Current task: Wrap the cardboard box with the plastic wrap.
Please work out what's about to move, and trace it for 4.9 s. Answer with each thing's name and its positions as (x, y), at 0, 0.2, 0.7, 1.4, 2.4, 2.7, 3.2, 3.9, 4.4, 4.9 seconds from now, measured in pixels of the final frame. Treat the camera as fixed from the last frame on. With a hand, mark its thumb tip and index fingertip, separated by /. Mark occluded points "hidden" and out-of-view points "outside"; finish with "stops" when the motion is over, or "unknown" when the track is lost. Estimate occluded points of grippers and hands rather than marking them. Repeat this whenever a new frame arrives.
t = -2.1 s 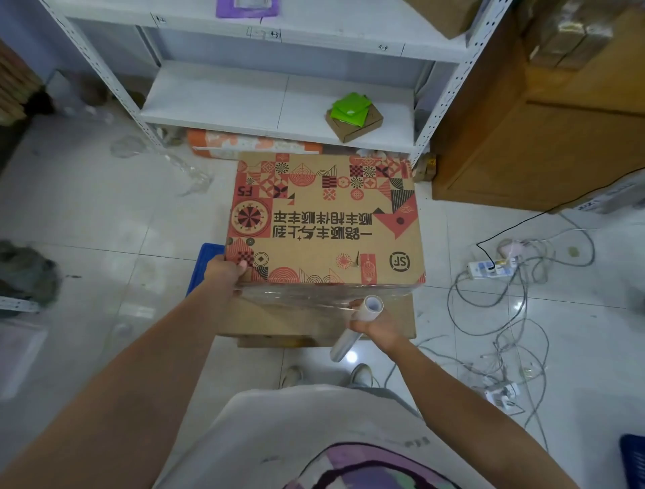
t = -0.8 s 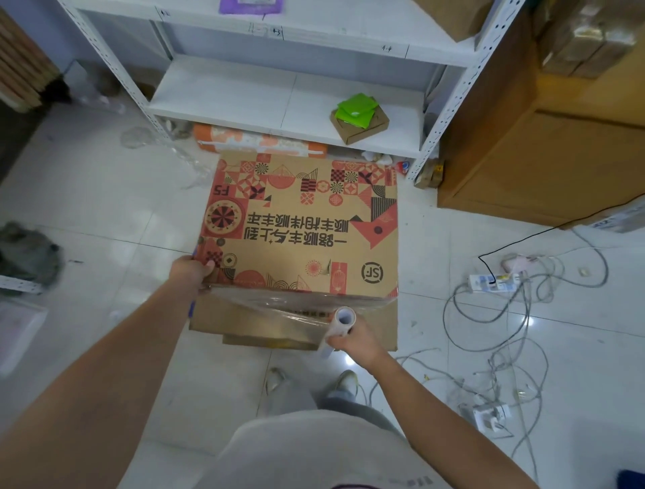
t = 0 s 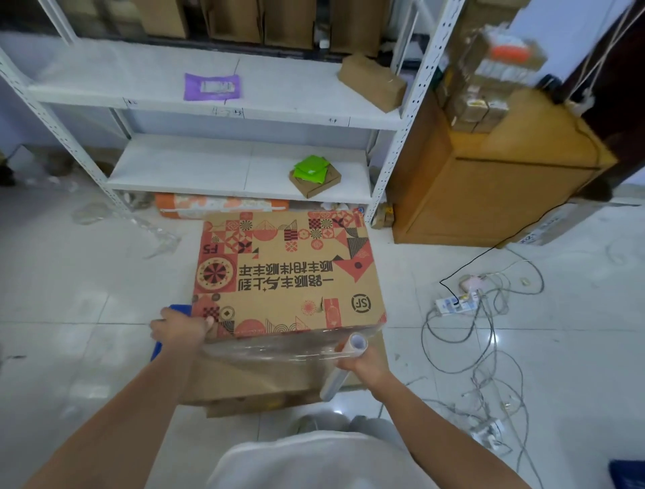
roll of clear plastic wrap: (344, 365) (347, 369) (356, 372) (360, 362) (375, 353) (384, 351) (390, 350) (396, 334) (399, 328) (397, 316)
left hand: (211, 321)/(172, 319) (210, 320)/(189, 305) (247, 332)/(244, 312) (253, 357)/(247, 313) (254, 354)/(246, 313) (253, 353)/(246, 314) (257, 352)/(247, 314) (252, 342)/(246, 315) (254, 338)/(249, 315) (251, 335)/(252, 308)
right hand: (334, 364)/(340, 353) (339, 370)/(347, 355) (344, 363)/(357, 351) (365, 368)/(360, 354) (376, 359)/(367, 344) (373, 352)/(377, 332) (378, 359)/(385, 348) (390, 341)/(392, 337) (391, 337)/(396, 331) (387, 324)/(388, 313)

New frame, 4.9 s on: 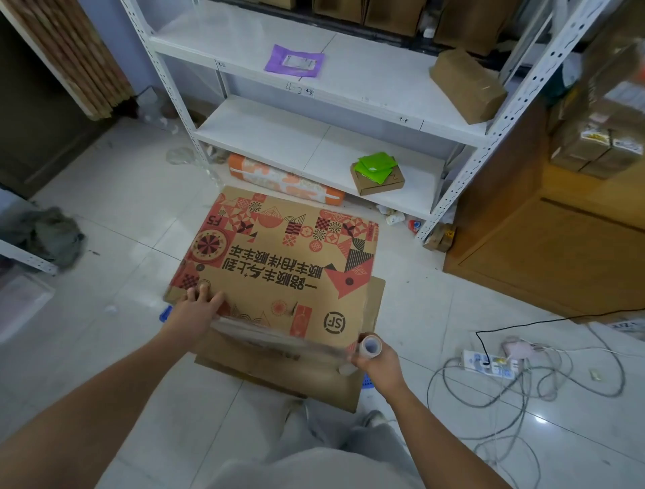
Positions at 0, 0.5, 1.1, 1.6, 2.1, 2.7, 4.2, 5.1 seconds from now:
roll of clear plastic wrap: (363, 354) (365, 350) (365, 348) (365, 347) (366, 348) (372, 340) (379, 347) (393, 318)
left hand: (208, 312)/(222, 287) (212, 301)/(216, 298) (190, 303)/(202, 292) (231, 315)/(207, 293) (277, 333)/(239, 347) (315, 325)/(286, 337) (312, 324)/(281, 341) (316, 325)/(289, 328)
right hand: (349, 358)/(355, 346) (346, 360)/(354, 349) (351, 354)/(357, 349) (352, 355)/(355, 342) (350, 354)/(354, 340) (356, 352)/(359, 337) (385, 356)/(376, 339) (382, 339)/(386, 323)

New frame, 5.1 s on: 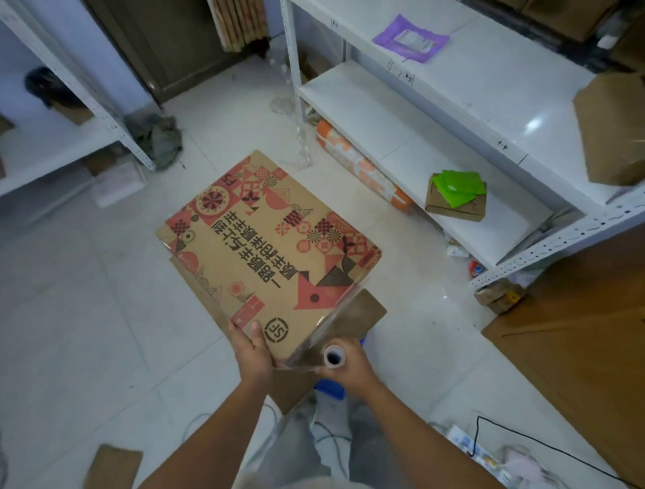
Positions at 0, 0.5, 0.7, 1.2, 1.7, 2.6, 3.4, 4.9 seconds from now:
roll of clear plastic wrap: (334, 357) (336, 355) (337, 347) (339, 336) (347, 350) (357, 346) (370, 323) (374, 308)
left hand: (253, 321)/(232, 310) (251, 319)/(233, 313) (251, 320)/(234, 312) (249, 319)/(231, 311) (251, 320)/(240, 311) (252, 318)/(240, 304) (251, 323)/(220, 324) (281, 315)/(245, 306)
right hand: (310, 370)/(323, 357) (332, 374)/(319, 358) (335, 362)/(331, 347) (329, 344)/(332, 333) (329, 335)/(333, 346) (334, 348)/(346, 356) (361, 323)/(358, 324) (378, 304)/(371, 311)

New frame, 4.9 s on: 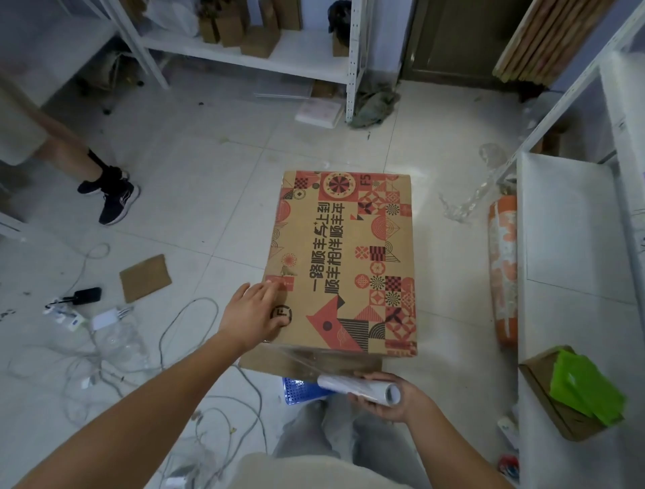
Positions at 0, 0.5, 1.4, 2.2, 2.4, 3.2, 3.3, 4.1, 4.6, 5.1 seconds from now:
roll of clear plastic wrap: (359, 388) (358, 387) (373, 407) (398, 390) (399, 394) (424, 372) (426, 370) (427, 362) (423, 360) (418, 359)
left hand: (291, 312)/(279, 279) (285, 317)/(272, 281) (283, 316)/(270, 279) (289, 318)/(282, 279) (287, 318)/(281, 281) (290, 318)/(281, 285) (289, 320)/(280, 285) (306, 367)/(280, 284) (287, 336)/(282, 282) (280, 334)/(280, 280)
right hand: (365, 390)/(354, 387) (348, 386)/(347, 387) (361, 393)/(361, 388) (404, 369)/(384, 390) (391, 382)/(382, 399) (414, 368)/(408, 371) (415, 366)/(406, 368) (425, 346)/(412, 362) (422, 348)/(408, 365) (410, 323)/(402, 347)

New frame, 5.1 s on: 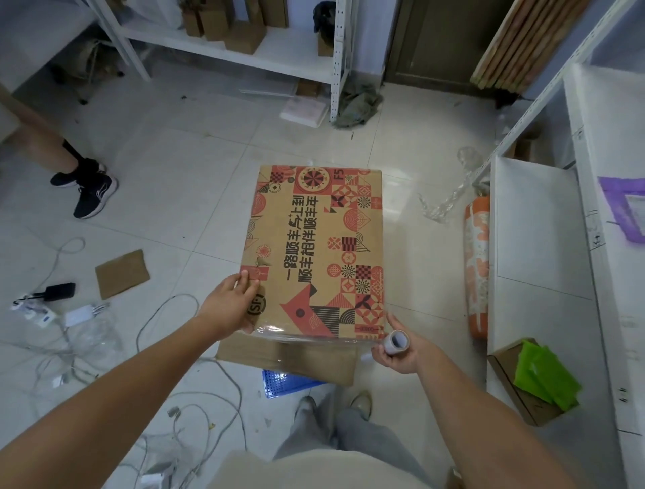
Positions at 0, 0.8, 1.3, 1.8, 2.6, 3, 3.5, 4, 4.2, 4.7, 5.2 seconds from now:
roll of clear plastic wrap: (388, 346) (382, 361) (388, 347) (395, 328) (402, 325) (398, 321) (404, 318) (401, 305) (399, 300) (404, 294) (409, 292)
left hand: (257, 323)/(257, 271) (242, 325)/(249, 277) (243, 321)/(251, 275) (245, 315)/(253, 274) (248, 306)/(253, 277) (252, 302)/(256, 272) (264, 304)/(255, 278) (264, 307)/(251, 281) (262, 308)/(250, 282) (262, 310)/(248, 284) (260, 310)/(248, 288)
right hand: (381, 312)/(374, 335) (374, 351)/(366, 362) (380, 340)/(376, 353) (381, 329)/(385, 333) (393, 326)/(398, 332) (393, 313)/(390, 331) (394, 322)/(395, 328) (389, 310)/(393, 310) (393, 301)/(390, 302) (393, 301)/(398, 296) (388, 299)/(398, 300)

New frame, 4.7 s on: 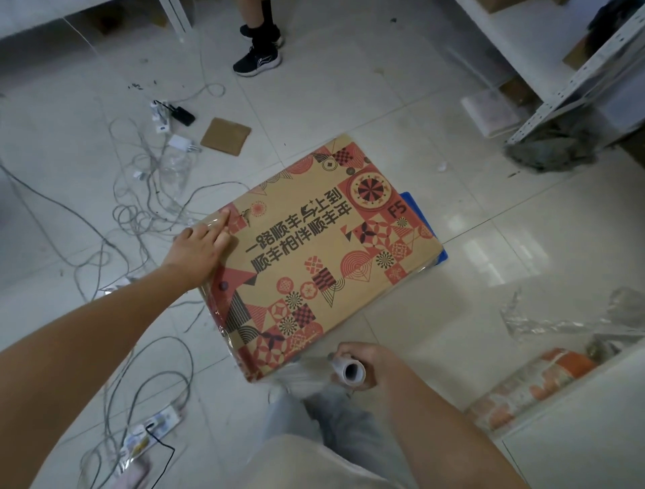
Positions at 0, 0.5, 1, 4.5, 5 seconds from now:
roll of clear plastic wrap: (348, 369) (358, 372) (379, 358) (420, 307) (422, 303)
left hand: (216, 257)/(227, 225) (214, 255)/(224, 228) (212, 254)/(225, 228) (259, 305)/(220, 295) (263, 301)/(222, 296)
right hand: (332, 363)/(341, 364) (335, 355)/(341, 366) (364, 350)/(366, 354) (399, 303)/(401, 303) (405, 299)/(403, 304)

